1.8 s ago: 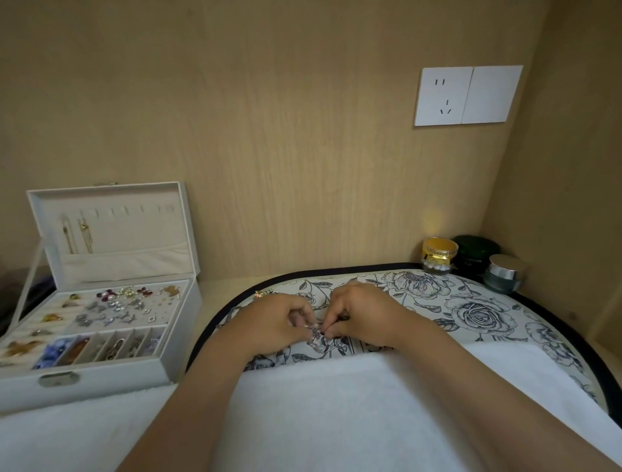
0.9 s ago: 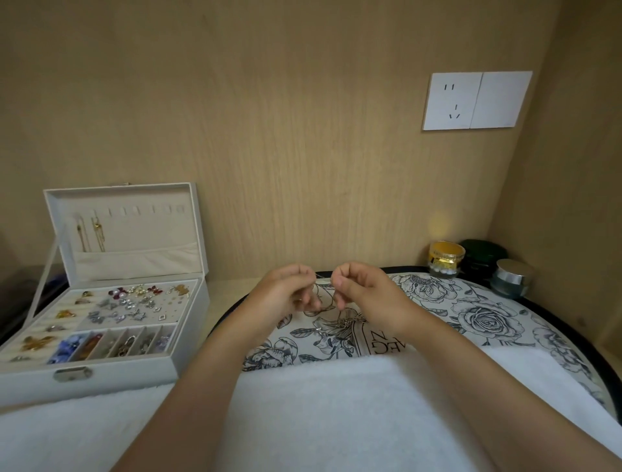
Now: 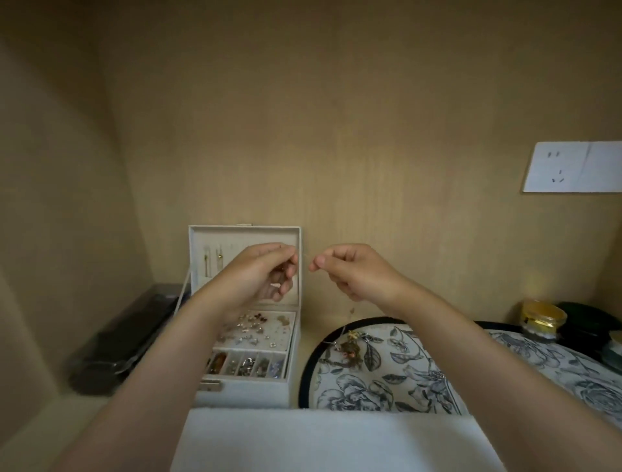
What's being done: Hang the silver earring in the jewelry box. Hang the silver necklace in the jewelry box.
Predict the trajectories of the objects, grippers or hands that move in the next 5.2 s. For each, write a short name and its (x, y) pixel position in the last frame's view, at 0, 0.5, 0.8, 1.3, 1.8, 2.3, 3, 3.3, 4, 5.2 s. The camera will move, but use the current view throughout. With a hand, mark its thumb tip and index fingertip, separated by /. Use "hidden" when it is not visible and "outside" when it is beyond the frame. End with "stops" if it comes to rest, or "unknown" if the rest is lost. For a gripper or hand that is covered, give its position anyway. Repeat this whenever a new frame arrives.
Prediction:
thin silver pendant necklace: (335, 285) (242, 262) (231, 262) (231, 266) (225, 259) (229, 262) (228, 265) (229, 258) (229, 265) (232, 263)
left hand: (296, 251)/(297, 266) (217, 246)/(218, 254) (214, 243)/(210, 256) (221, 250)/(219, 265) (213, 268)/(224, 263) (233, 281)/(244, 275) (221, 269)/(227, 265) (225, 283)/(229, 264) (225, 283)/(227, 273) (378, 358)/(387, 353)
right hand: (317, 256)/(311, 270) (233, 240)/(237, 245) (232, 236)/(239, 245) (236, 246)/(239, 255) (218, 275)/(214, 283) (230, 266)/(228, 273) (231, 275)/(233, 292) (234, 245)/(232, 260) (231, 280)/(228, 280) (408, 357)/(406, 360)

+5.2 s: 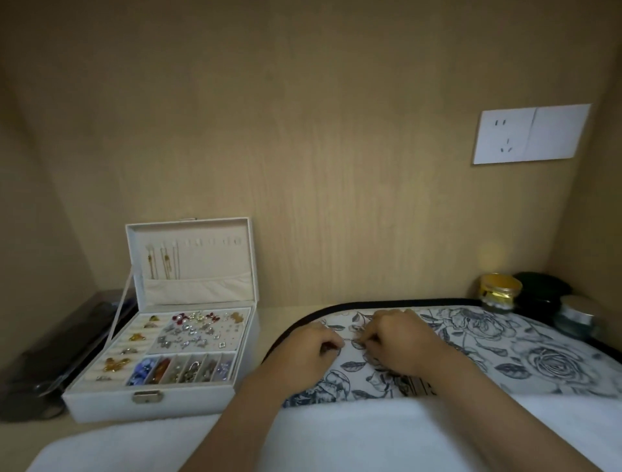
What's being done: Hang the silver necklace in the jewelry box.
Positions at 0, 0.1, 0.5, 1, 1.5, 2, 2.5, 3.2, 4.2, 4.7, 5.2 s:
tangled silver chain necklace: hidden hidden hidden (400, 355) (397, 354) (376, 364) (381, 363) (363, 361) (364, 374) (354, 372) (351, 386)
left hand: (335, 347)/(345, 341) (331, 342)/(340, 331) (328, 345)/(324, 318) (372, 337)/(367, 312) (348, 355)/(352, 363) (363, 365)/(348, 346) (364, 364)/(361, 361) (365, 342)/(365, 357) (355, 371)/(374, 378) (352, 328)/(357, 340) (324, 344)/(334, 332)
right hand: (367, 343)/(366, 346) (371, 340)/(376, 346) (369, 345)/(343, 327) (430, 352)/(402, 348) (403, 349)/(396, 345) (381, 362)/(374, 353) (395, 358)/(385, 349) (370, 316)/(371, 324) (394, 295)/(386, 304) (370, 303)/(378, 313) (364, 386)/(379, 377)

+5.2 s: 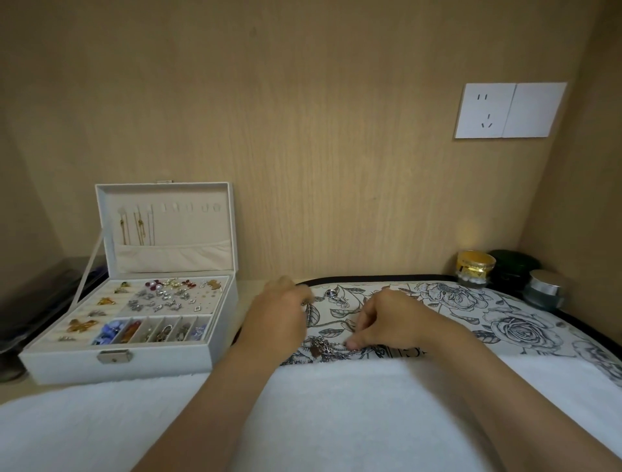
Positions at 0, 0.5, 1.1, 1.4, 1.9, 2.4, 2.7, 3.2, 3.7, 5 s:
tangled silver chain necklace: (328, 349) (342, 338) (341, 311) (327, 312) (328, 313) (334, 316) (325, 318) (328, 324) (332, 326) (327, 314)
left hand: (303, 310)/(313, 299) (337, 319)/(342, 329) (335, 295)/(337, 299) (320, 288)/(326, 294) (319, 292)/(325, 300) (333, 299)/(321, 298) (312, 289)/(304, 290) (282, 303)/(312, 311) (322, 319)/(324, 318) (329, 296)/(338, 303)
right hand: (341, 348)/(356, 341) (352, 342)/(358, 339) (343, 283)/(341, 289) (335, 293)/(333, 288) (351, 283)/(343, 282) (345, 275)/(335, 276) (355, 272)/(345, 268) (369, 293)/(357, 292) (348, 332)/(346, 326) (347, 283)/(343, 286)

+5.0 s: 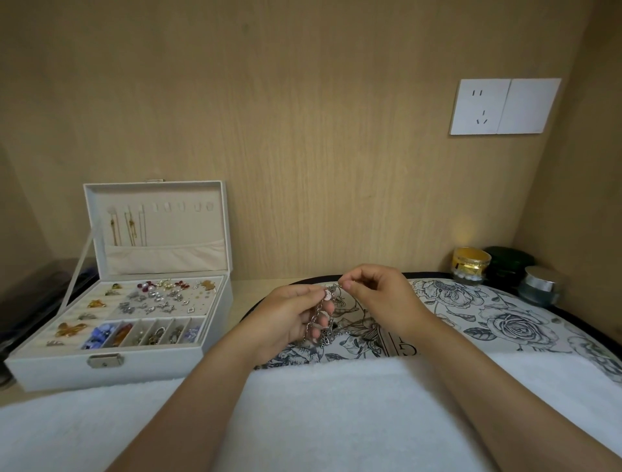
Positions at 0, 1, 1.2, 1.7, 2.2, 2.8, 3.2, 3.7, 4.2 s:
tangled silver chain necklace: (323, 313) (325, 322) (323, 320) (324, 320) (318, 309) (307, 304) (312, 325) (330, 332) (310, 310)
left hand: (325, 296)/(334, 302) (326, 294)/(323, 280) (324, 290)/(321, 280) (311, 288)/(308, 284) (318, 290)/(314, 299) (292, 269)/(291, 284) (304, 316)/(309, 301) (327, 320)/(324, 323) (298, 275)/(298, 298)
right hand: (343, 282)/(340, 285) (325, 308)/(322, 298) (322, 306)/(322, 304) (361, 270)/(360, 279) (364, 292)/(387, 301) (365, 263)/(376, 294) (377, 302)/(379, 312) (339, 331)/(345, 335) (361, 282)/(367, 294)

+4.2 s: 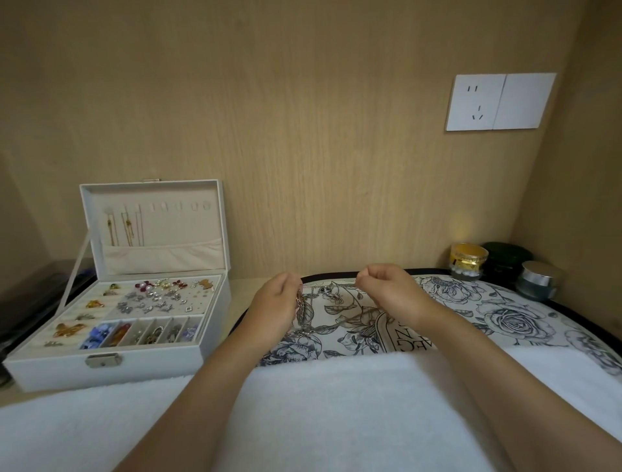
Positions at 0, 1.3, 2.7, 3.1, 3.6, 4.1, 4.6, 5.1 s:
tangled silver chain necklace: (307, 308) (308, 314) (304, 316) (318, 329) (324, 327) (333, 302) (322, 313) (321, 318)
left hand: (296, 273)/(295, 296) (306, 288)/(311, 303) (306, 281)/(302, 295) (295, 305)/(298, 303) (333, 334)/(331, 323) (329, 295)/(334, 309) (321, 298)/(326, 312) (323, 297)/(317, 289)
right hand: (358, 279)/(364, 291) (353, 280)/(348, 293) (344, 298)/(352, 308) (347, 312)/(349, 321) (342, 307)/(344, 314) (345, 289)/(344, 295) (343, 315)/(335, 310) (334, 298)/(332, 308)

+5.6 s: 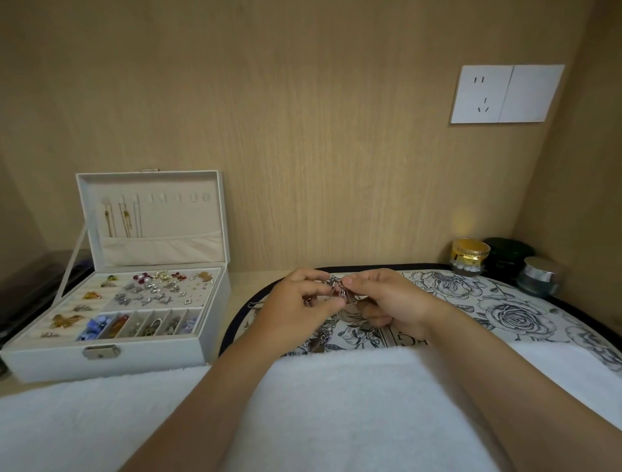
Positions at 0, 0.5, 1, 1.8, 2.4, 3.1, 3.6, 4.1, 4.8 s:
tangled silver chain necklace: (336, 294) (337, 298) (326, 310) (322, 304) (322, 313) (343, 321) (329, 319) (339, 317) (334, 302)
left hand: (338, 298)/(340, 293) (339, 293)/(345, 291) (322, 287)/(316, 307) (301, 272)/(298, 284) (306, 278)/(305, 292) (345, 324)/(342, 313) (294, 303)/(301, 319) (335, 312)/(335, 310) (324, 287)/(330, 288)
right hand: (342, 279)/(334, 298) (342, 278)/(335, 294) (335, 301)/(338, 302) (344, 297)/(339, 292) (351, 307)/(353, 314) (357, 295)/(357, 309) (364, 304)/(366, 309) (346, 314)/(348, 317) (343, 286)/(360, 308)

